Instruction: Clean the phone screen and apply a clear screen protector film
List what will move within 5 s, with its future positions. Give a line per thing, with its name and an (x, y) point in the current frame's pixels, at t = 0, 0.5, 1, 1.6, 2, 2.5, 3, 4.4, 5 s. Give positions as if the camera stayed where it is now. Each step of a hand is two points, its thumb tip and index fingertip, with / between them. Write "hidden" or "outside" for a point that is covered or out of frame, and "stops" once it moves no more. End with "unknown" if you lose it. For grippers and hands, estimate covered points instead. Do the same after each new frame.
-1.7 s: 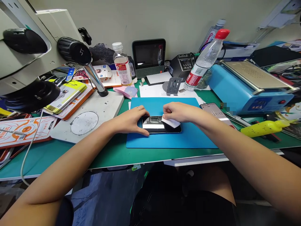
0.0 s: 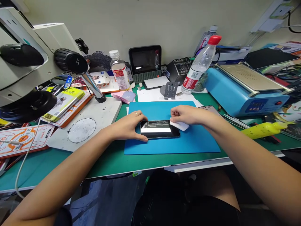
black-screen smartphone with silver edges: (160, 129) (159, 129) (160, 130) (160, 130) (161, 129) (160, 129) (154, 121) (163, 111) (168, 111)
white cleaning wipe: (180, 126) (171, 125) (169, 125) (179, 122) (182, 118) (181, 116) (183, 109) hidden hidden
left hand: (150, 141)/(148, 123) (150, 141)/(148, 123) (149, 141)/(148, 123) (147, 139)/(147, 123) (147, 139)/(148, 123) (145, 139)/(143, 123) (148, 130)/(144, 115) (164, 123)/(161, 94) (173, 126)/(168, 99)
right hand: (171, 120)/(175, 121) (165, 121)/(168, 121) (162, 120)/(163, 120) (175, 114)/(178, 117) (183, 115)/(179, 114) (183, 115)/(181, 113) (154, 132)/(145, 114) (169, 114)/(161, 93) (170, 115)/(160, 94)

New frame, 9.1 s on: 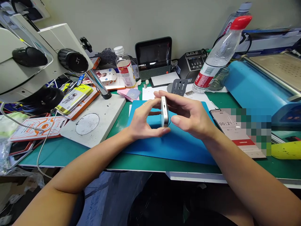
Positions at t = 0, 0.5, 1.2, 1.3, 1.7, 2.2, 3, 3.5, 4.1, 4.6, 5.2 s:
black-screen smartphone with silver edges: (164, 112) (163, 112) (162, 112) (162, 112) (162, 113) (161, 112) (158, 115) (152, 118) (157, 132) (166, 133) (165, 133)
white cleaning wipe: hidden hidden hidden hidden hidden hidden hidden (188, 124) (188, 124) (188, 124) (185, 118)
clear screen protector: (169, 114) (168, 113) (168, 113) (168, 113) (167, 113) (166, 113) (166, 116) (179, 102) (162, 104) (165, 108) (163, 110)
left hand: (171, 132)/(168, 100) (169, 132)/(167, 100) (169, 131)/(166, 100) (170, 131)/(167, 99) (170, 131)/(165, 100) (170, 130)/(165, 101) (167, 129)/(160, 100) (156, 130)/(153, 97) (148, 143)/(152, 117) (156, 143)/(158, 123) (154, 141)/(155, 126)
right hand: (167, 119)/(157, 92) (167, 118)/(156, 92) (167, 119)/(157, 93) (167, 119)/(157, 93) (166, 119)/(157, 94) (165, 123)/(157, 94) (164, 124)/(160, 97) (178, 100)/(181, 76) (175, 104)/(180, 74) (177, 114)/(179, 91) (185, 118)/(183, 119)

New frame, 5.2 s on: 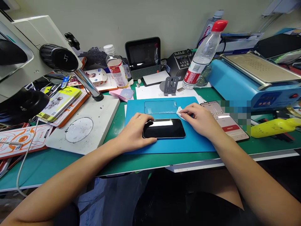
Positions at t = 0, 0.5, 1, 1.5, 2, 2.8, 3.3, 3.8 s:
black-screen smartphone with silver edges: (164, 129) (163, 130) (160, 130) (159, 130) (162, 130) (163, 130) (160, 129) (157, 130)
white cleaning wipe: (181, 112) (175, 124) (169, 121) (168, 121) (181, 130) (176, 121) (168, 134) (169, 129)
left hand: (155, 138)/(154, 123) (155, 138)/(154, 123) (156, 139)/(155, 124) (155, 139)/(154, 123) (155, 139)/(155, 123) (159, 136)/(156, 119) (155, 129)/(157, 123) (154, 131)/(158, 118)
right hand: (180, 113)/(178, 114) (180, 130)/(174, 121) (164, 151)/(163, 124) (158, 151)/(160, 126) (185, 131)/(185, 134) (188, 119)/(184, 121) (180, 145)/(173, 141) (156, 150)/(163, 124)

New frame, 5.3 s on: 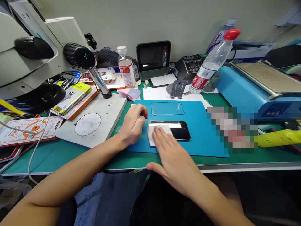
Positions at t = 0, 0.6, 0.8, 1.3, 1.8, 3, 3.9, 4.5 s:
white cleaning wipe: (158, 133) (157, 135) (171, 136) (155, 136) (185, 141) (184, 134) (165, 127) (167, 140)
left hand: (143, 118)/(147, 119) (146, 119)/(150, 121) (145, 118)/(150, 121) (145, 122)/(151, 120) (162, 137)/(163, 118) (162, 140)/(164, 116) (145, 112)/(154, 103) (153, 118)/(159, 113)
right hand: (145, 162)/(150, 132) (142, 166)/(150, 132) (160, 170)/(164, 136) (137, 172)/(150, 132) (167, 168)/(178, 137) (169, 149)/(179, 127) (148, 145)/(162, 122) (153, 159)/(161, 135)

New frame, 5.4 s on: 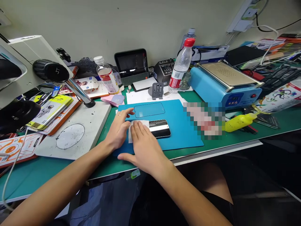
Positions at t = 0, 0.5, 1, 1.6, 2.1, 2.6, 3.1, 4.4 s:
white cleaning wipe: (137, 130) (160, 131) (144, 138) (133, 132) (149, 138) (180, 110) hidden (173, 111)
clear screen protector: (150, 110) (150, 110) (150, 110) (150, 110) (150, 110) (150, 110) (149, 109) (142, 111)
left hand: (128, 122)/(135, 110) (132, 123)/(137, 117) (128, 119)/(134, 117) (124, 117)/(131, 115) (124, 115)/(131, 115) (125, 115)/(133, 115) (124, 115)/(130, 112) (131, 117)/(123, 112)
right hand: (117, 155)/(132, 124) (145, 148)/(156, 125) (135, 163)/(140, 134) (117, 154)/(129, 128) (150, 148)/(146, 140) (193, 97)/(188, 97) (152, 114)/(149, 102) (141, 116)/(140, 107)

